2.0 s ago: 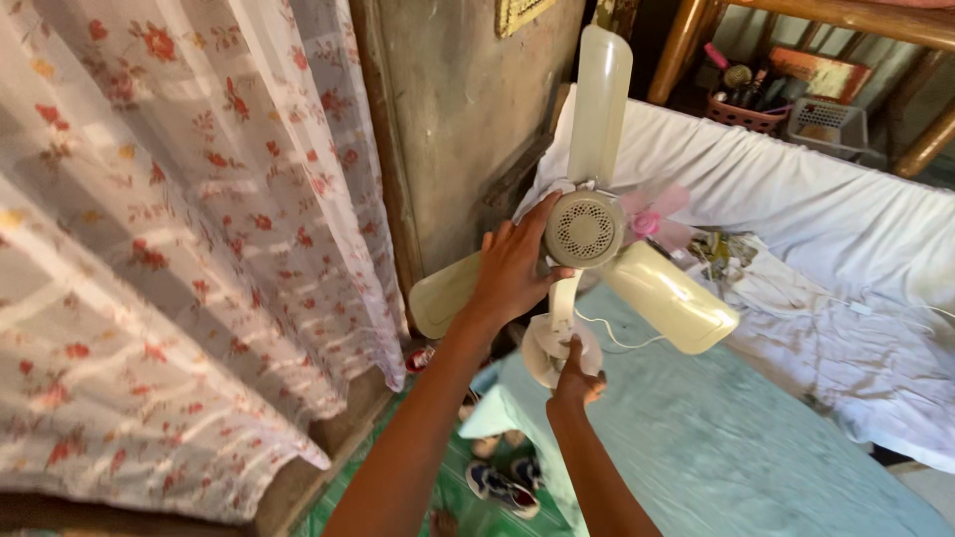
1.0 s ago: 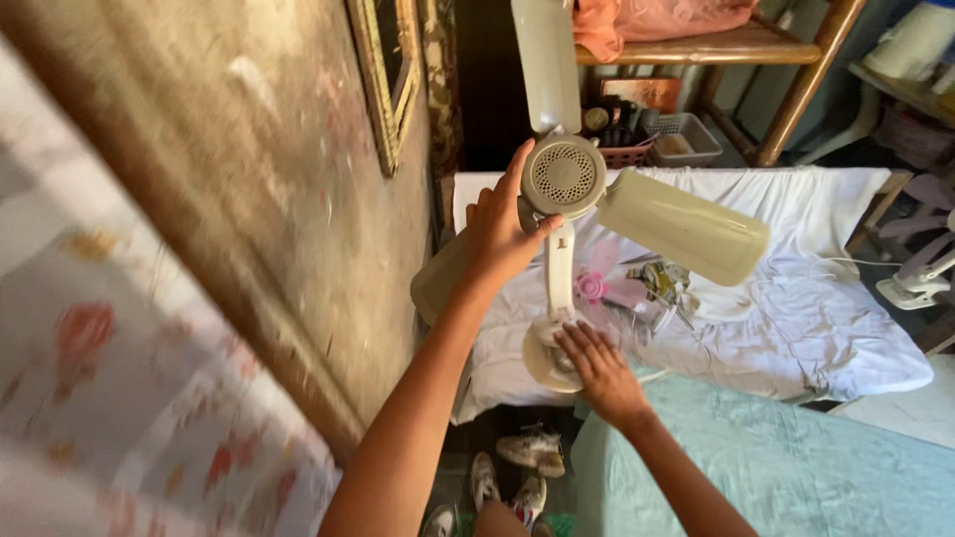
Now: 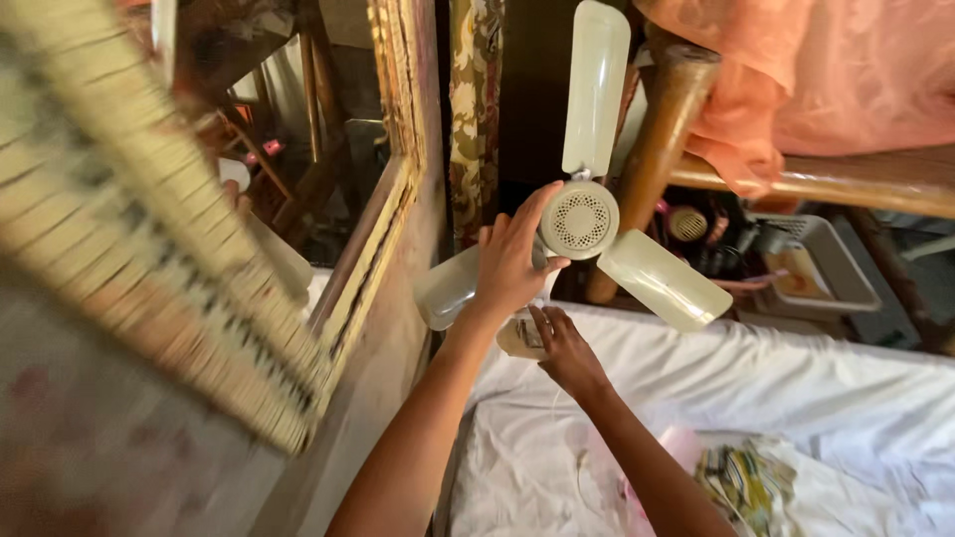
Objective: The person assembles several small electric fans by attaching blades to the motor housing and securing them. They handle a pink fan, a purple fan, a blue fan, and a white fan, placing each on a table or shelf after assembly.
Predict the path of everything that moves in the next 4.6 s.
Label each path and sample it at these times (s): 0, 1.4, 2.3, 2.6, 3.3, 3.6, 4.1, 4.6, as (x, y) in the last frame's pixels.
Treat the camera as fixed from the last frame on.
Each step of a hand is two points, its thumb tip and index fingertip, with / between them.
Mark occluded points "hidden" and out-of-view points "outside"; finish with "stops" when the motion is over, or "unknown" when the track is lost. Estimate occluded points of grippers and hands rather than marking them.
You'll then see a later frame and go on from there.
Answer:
cream three-blade clip fan: (577, 224) (551, 226) (559, 231) (551, 237) (556, 241) (558, 220) (556, 245) (555, 242)
left hand: (574, 268)/(556, 188) (542, 239)/(530, 173) (549, 242)/(540, 177) (542, 246)/(532, 183) (549, 258)/(536, 197) (540, 249)/(534, 187) (529, 273)/(528, 208) (529, 276)/(518, 217)
right hand: (545, 363)/(534, 307) (518, 291)/(513, 270) (515, 291)/(513, 277) (511, 297)/(511, 278) (521, 310)/(540, 276) (545, 263)/(566, 241) (516, 305)/(528, 280) (525, 294)/(548, 263)

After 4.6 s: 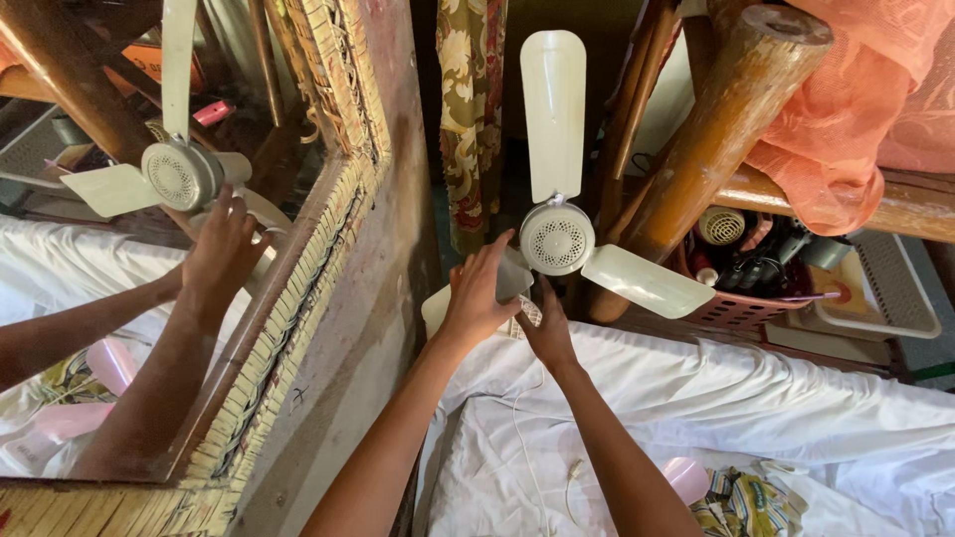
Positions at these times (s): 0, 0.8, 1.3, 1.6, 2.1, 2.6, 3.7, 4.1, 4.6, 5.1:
cream three-blade clip fan: (557, 242) (559, 227) (560, 225) (538, 223) stops
pink four-blade clip fan: (680, 485) (680, 485) (680, 485) (680, 485) (680, 485) (680, 485) (680, 485) (680, 485) (680, 485) outside
left hand: (517, 307)/(506, 232) (534, 301)/(510, 237) (538, 270)/(512, 217) (506, 283)/(517, 253) (497, 441)/(535, 383) outside outside outside outside outside/(689, 533)
right hand: (515, 312)/(545, 273) (539, 271)/(565, 238) (563, 278)/(567, 251) (612, 311)/(582, 286) (694, 487)/(625, 399) outside unknown

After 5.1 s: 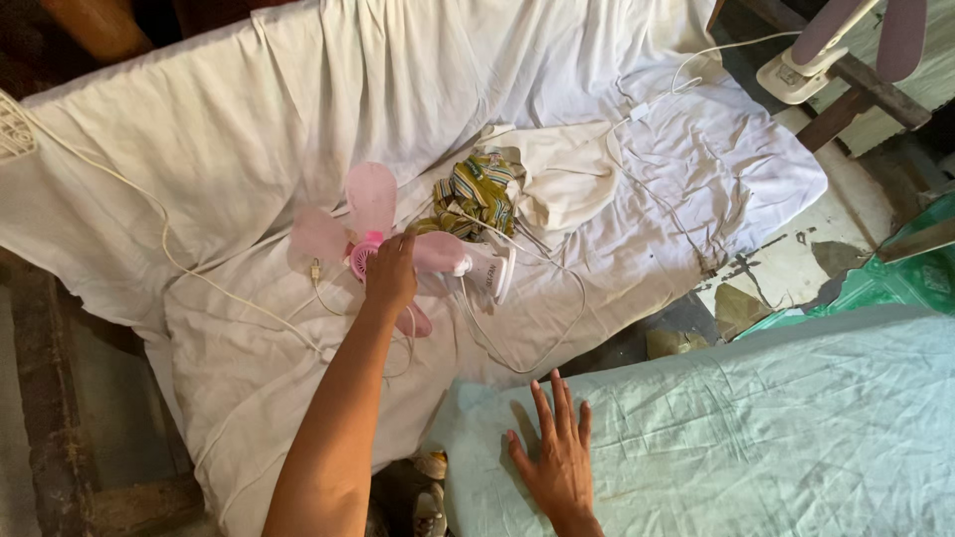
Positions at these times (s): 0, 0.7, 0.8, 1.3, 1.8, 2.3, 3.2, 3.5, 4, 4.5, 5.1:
pink four-blade clip fan: (373, 260) (370, 325) (364, 319) outside outside outside hidden hidden hidden hidden hidden
left hand: (414, 269)/(413, 227) (346, 270)/(340, 267) (328, 269)/(322, 264) (401, 451)/(378, 407) unknown
right hand: (510, 432)/(538, 380) (517, 434)/(552, 385) (519, 434)/(549, 384) outside/(540, 476) outside outside unknown

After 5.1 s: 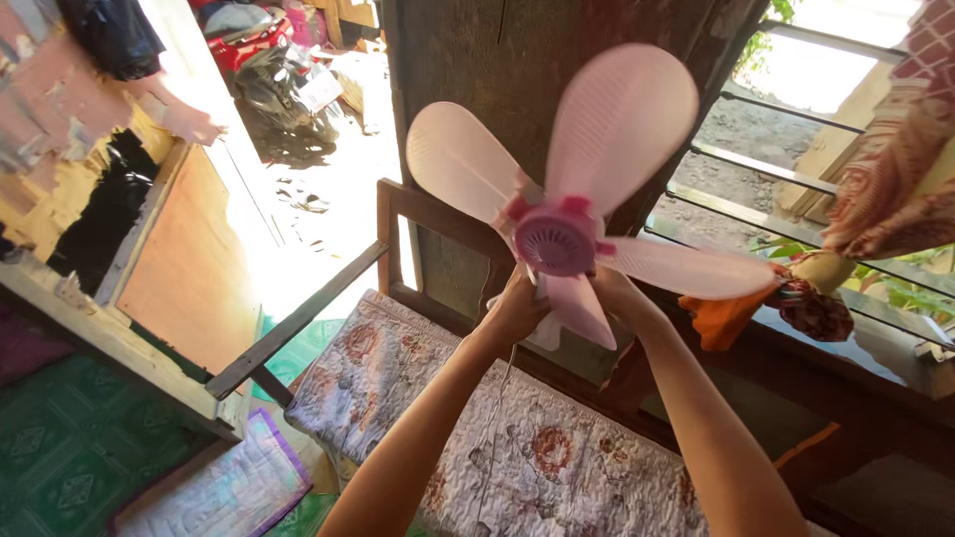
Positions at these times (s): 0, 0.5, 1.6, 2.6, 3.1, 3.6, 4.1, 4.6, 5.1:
pink four-blade clip fan: (555, 242) (513, 244) (441, 240) (477, 254) (483, 258) (473, 263) (461, 224) (460, 225) (475, 209)
left hand: (555, 299)/(552, 261) (530, 283)/(532, 268) (473, 216)/(482, 183) (502, 218)/(505, 192) (503, 224)/(505, 201) (501, 224)/(501, 197) (444, 262)/(464, 231) (459, 263)/(472, 238) (475, 218)/(473, 229)
right hand: (563, 302)/(559, 288) (537, 250)/(549, 238) (488, 219)/(525, 188) (515, 227)/(530, 210) (517, 233)/(529, 219) (514, 238)/(537, 214) (512, 216)/(499, 182) (481, 236)/(470, 215) (510, 211)/(507, 205)

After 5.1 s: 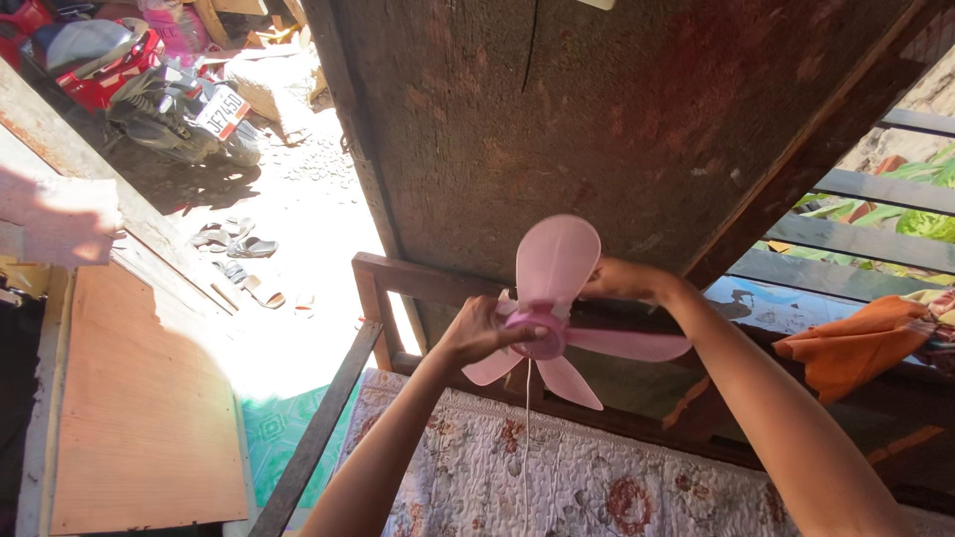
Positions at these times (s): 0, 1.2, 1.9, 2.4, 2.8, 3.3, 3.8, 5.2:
left hand: (538, 338)/(524, 332) (476, 429)/(485, 425) (511, 481)/(513, 486) (475, 370)/(475, 406) (496, 459)/(495, 487) (483, 385)/(493, 396) (452, 365)/(453, 371) outside
right hand: (566, 298)/(549, 280) (526, 400)/(554, 389) (511, 397)/(494, 406) outside (537, 507)/(536, 519) (487, 501)/(519, 478) outside unknown

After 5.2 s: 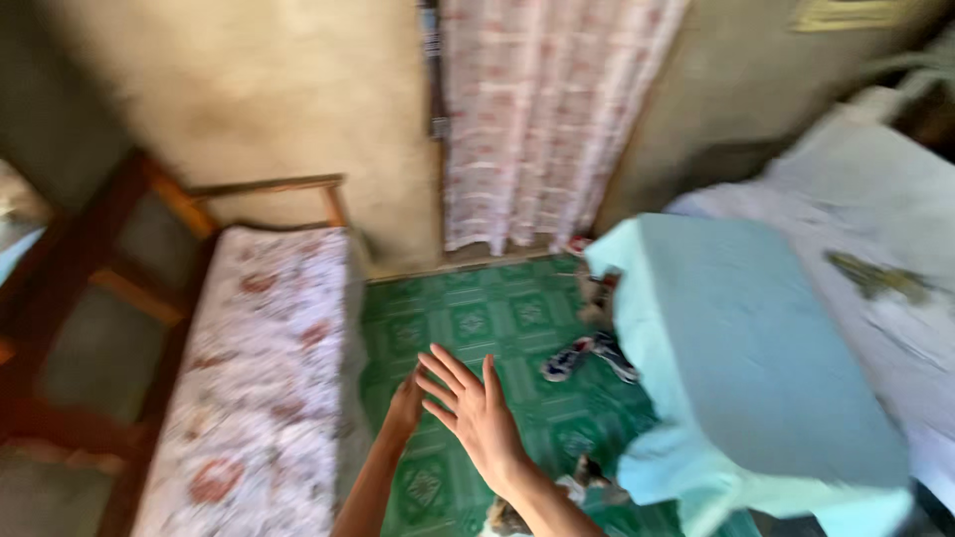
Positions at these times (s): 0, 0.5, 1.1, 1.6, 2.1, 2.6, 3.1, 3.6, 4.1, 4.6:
cream three-blade clip fan: hidden (951, 54) (951, 54) (951, 54) (951, 54) (951, 54) (951, 54) (951, 54) (951, 54) (949, 81)
left hand: (432, 366)/(434, 357) (702, 359)/(740, 378) (893, 434)/(914, 433) (759, 281)/(784, 282) (629, 169)/(642, 177) (655, 95)/(666, 102) (715, 60)/(722, 69) (764, 73)/(769, 80) (835, 86)/(842, 86) (879, 124)/(881, 115)
right hand: (489, 370)/(441, 355) (748, 413)/(720, 415) outside (816, 363)/(827, 364) (688, 221)/(696, 217) (737, 100)/(729, 106) (768, 74)/(757, 83) (798, 90)/(793, 94) (877, 105)/(873, 108) (904, 121)/(912, 111)

